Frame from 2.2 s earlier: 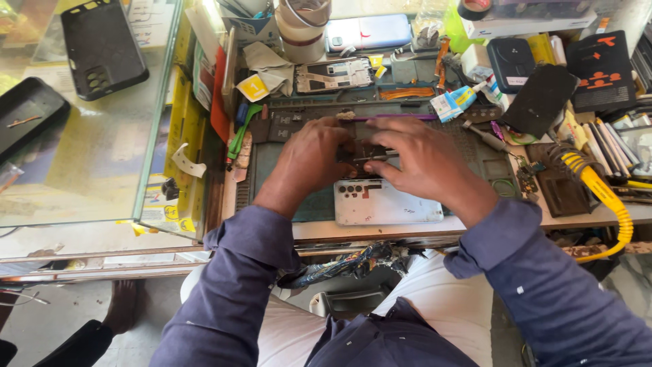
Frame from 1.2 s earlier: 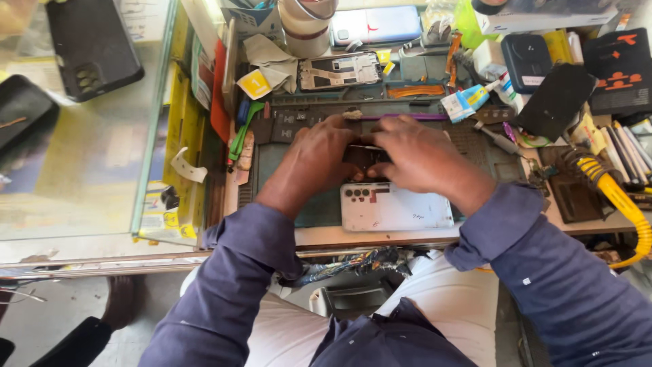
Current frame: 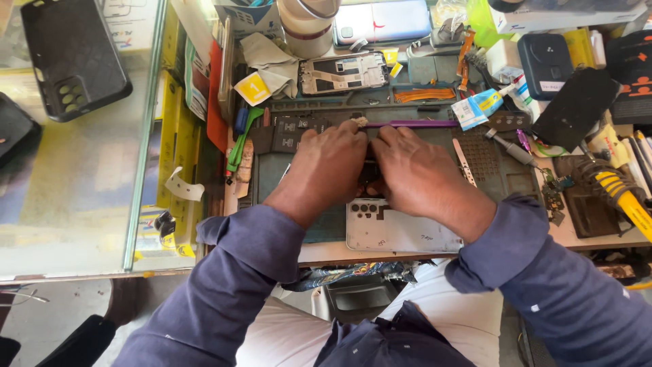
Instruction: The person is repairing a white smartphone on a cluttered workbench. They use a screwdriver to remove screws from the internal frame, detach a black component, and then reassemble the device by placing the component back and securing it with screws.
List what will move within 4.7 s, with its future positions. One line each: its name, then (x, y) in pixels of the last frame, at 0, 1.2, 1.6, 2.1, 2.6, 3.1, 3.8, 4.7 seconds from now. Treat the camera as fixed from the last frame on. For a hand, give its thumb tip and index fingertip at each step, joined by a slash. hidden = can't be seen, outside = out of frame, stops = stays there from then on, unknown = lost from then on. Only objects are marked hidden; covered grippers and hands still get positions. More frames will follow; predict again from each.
left hand: (357, 179)/(354, 152) (361, 185)/(352, 162) (367, 183)/(353, 159) (359, 180)/(357, 156) (354, 185)/(358, 155) (353, 176)/(358, 152) (357, 160)/(356, 159) (352, 166)/(355, 158)
right hand: (385, 182)/(380, 156) (408, 205)/(397, 194) (410, 200)/(399, 193) (415, 202)/(405, 195) (416, 205)/(396, 185) (399, 206)/(379, 192) (404, 201)/(367, 191) (421, 233)/(416, 207)

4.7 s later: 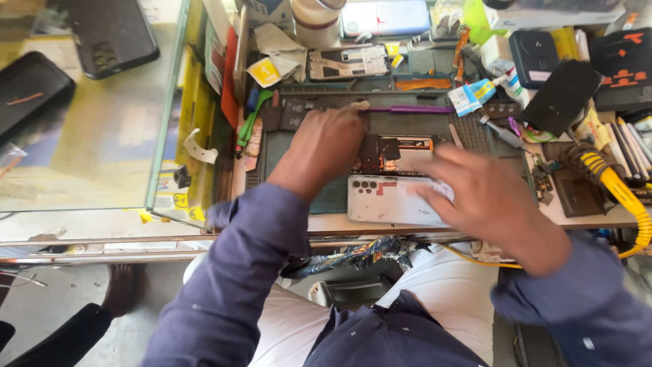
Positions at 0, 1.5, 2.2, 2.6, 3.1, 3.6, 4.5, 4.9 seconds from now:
silver precision screwdriver: (505, 135) (505, 135) (466, 136) (439, 162) (418, 180) (422, 188) (395, 215) (390, 238)
left hand: (352, 143)/(355, 135) (271, 197)/(265, 192) (276, 187)/(274, 186) (274, 176)/(267, 179) (272, 184)/(272, 182) (275, 186)/(286, 177) (354, 227)/(361, 240) (350, 231)/(357, 243)
right hand: (415, 198)/(410, 174) (512, 135)/(512, 122) (452, 158)/(467, 123) (428, 184)/(446, 135) (406, 199)/(422, 152) (409, 205)/(441, 149) (389, 232)/(415, 169) (378, 245)/(409, 210)

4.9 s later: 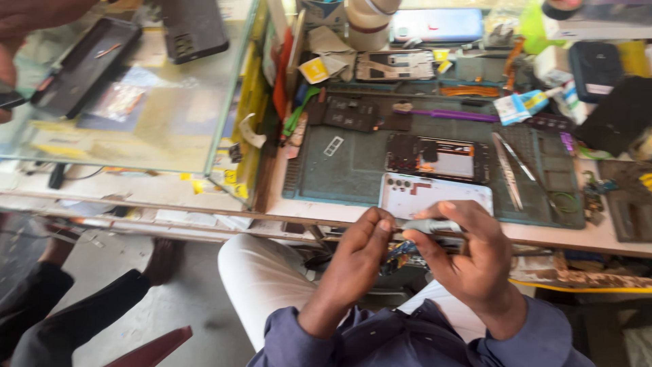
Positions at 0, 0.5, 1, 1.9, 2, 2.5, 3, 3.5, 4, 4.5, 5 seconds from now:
silver precision screwdriver: (428, 225) (439, 210) (434, 203) (434, 148) (431, 150) (420, 147) (423, 147) (434, 148) (432, 145) (427, 147) (470, 150)
left hand: (387, 220)/(392, 234) (386, 212)/(386, 217) (388, 211)/(391, 222) (405, 222)/(383, 160) (404, 223)/(382, 163) (405, 223)/(380, 164) (407, 224)/(384, 162) (406, 223)/(382, 166) (405, 227)/(383, 168) (407, 224)/(384, 167) (306, 172)/(303, 168)
right hand: (414, 234)/(451, 198) (427, 222)/(467, 177) (427, 218)/(452, 162) (428, 158)/(435, 107) (427, 162)/(430, 111) (416, 161)/(417, 113) (407, 159)/(409, 115) (419, 159)/(422, 119) (412, 158)/(420, 118) (414, 161)/(421, 121) (454, 156)/(486, 110)

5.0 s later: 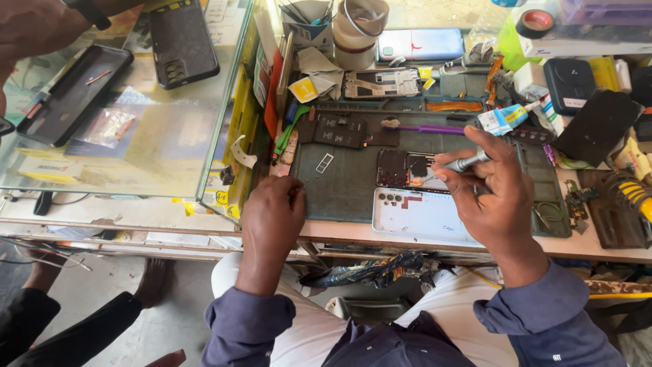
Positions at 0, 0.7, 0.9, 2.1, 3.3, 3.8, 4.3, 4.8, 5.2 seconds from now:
silver precision screwdriver: (458, 165) (450, 179) (460, 178) (436, 185) (430, 124) (416, 131) (415, 130) (426, 124) (426, 123)
left hand: (300, 190)/(297, 185) (334, 186)/(328, 182) (358, 196)/(353, 195) (378, 205)/(382, 181) (409, 217)/(385, 168) (415, 216)/(384, 170) stops
right hand: (443, 171)/(471, 128) (434, 188)/(457, 145) (438, 189)/(466, 144) (417, 200)/(448, 149) (419, 133)/(428, 91) (405, 138)/(410, 99) (403, 136)/(410, 105) (428, 131)/(419, 102) (417, 134)/(429, 91)

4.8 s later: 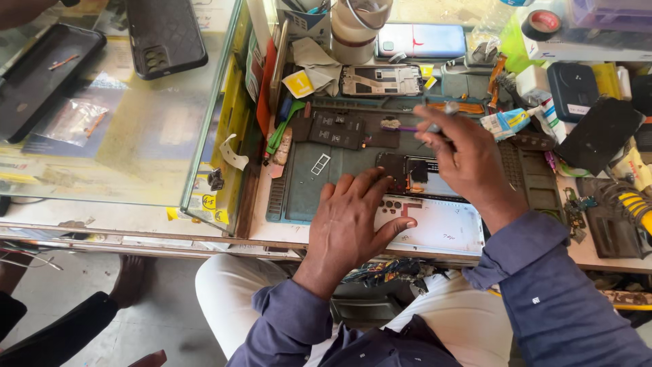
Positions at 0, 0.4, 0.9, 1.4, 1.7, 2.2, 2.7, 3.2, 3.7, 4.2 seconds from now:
silver precision screwdriver: (428, 129) (428, 129) (427, 132) (427, 136) (429, 129) (426, 131) (425, 129) (422, 134) (465, 116) (458, 124)
left hand: (413, 223)/(385, 179) (413, 224)/(386, 177) (415, 224)/(386, 179) (414, 226)/(385, 179) (413, 224)/(386, 178) (413, 226)/(386, 181) (412, 225)/(384, 179) (413, 228)/(384, 181) (324, 180)/(325, 167) (308, 173)/(309, 181)
right hand: (429, 137)/(422, 107) (417, 140)/(433, 96) (415, 145)/(429, 101) (411, 147)/(425, 109) (408, 142)/(421, 105) (410, 141)/(417, 108) (409, 143)/(417, 106) (405, 147)/(410, 112) (447, 121)/(478, 83) (439, 132)/(467, 89)

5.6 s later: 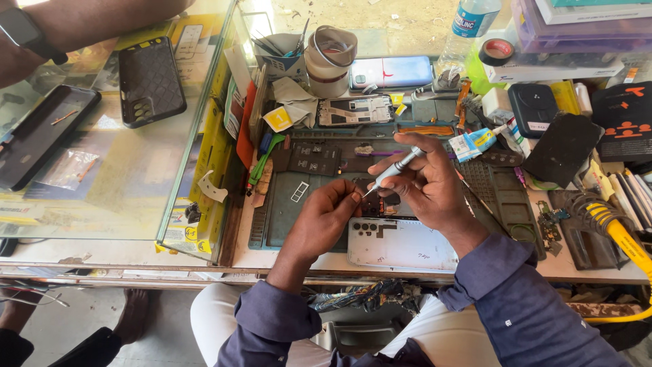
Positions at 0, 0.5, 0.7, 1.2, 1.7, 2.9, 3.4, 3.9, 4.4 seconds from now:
silver precision screwdriver: (394, 169) (395, 168) (394, 168) (391, 170) (390, 171) (366, 154) (354, 160) (350, 165) (354, 157)
left hand: (359, 193)/(361, 203) (355, 194)/(359, 201) (356, 194)/(360, 200) (356, 194)/(359, 200) (355, 192)/(359, 197) (351, 207)/(349, 197) (350, 209)/(349, 198) (350, 209)/(348, 199) (348, 209)/(346, 203)
right hand: (388, 179)/(398, 136) (387, 178)/(398, 136) (387, 179)/(398, 138) (386, 180)/(393, 138) (382, 182)/(391, 143) (361, 166)/(355, 131) (356, 171)/(342, 132) (340, 177)/(335, 130) (341, 172)/(339, 132)

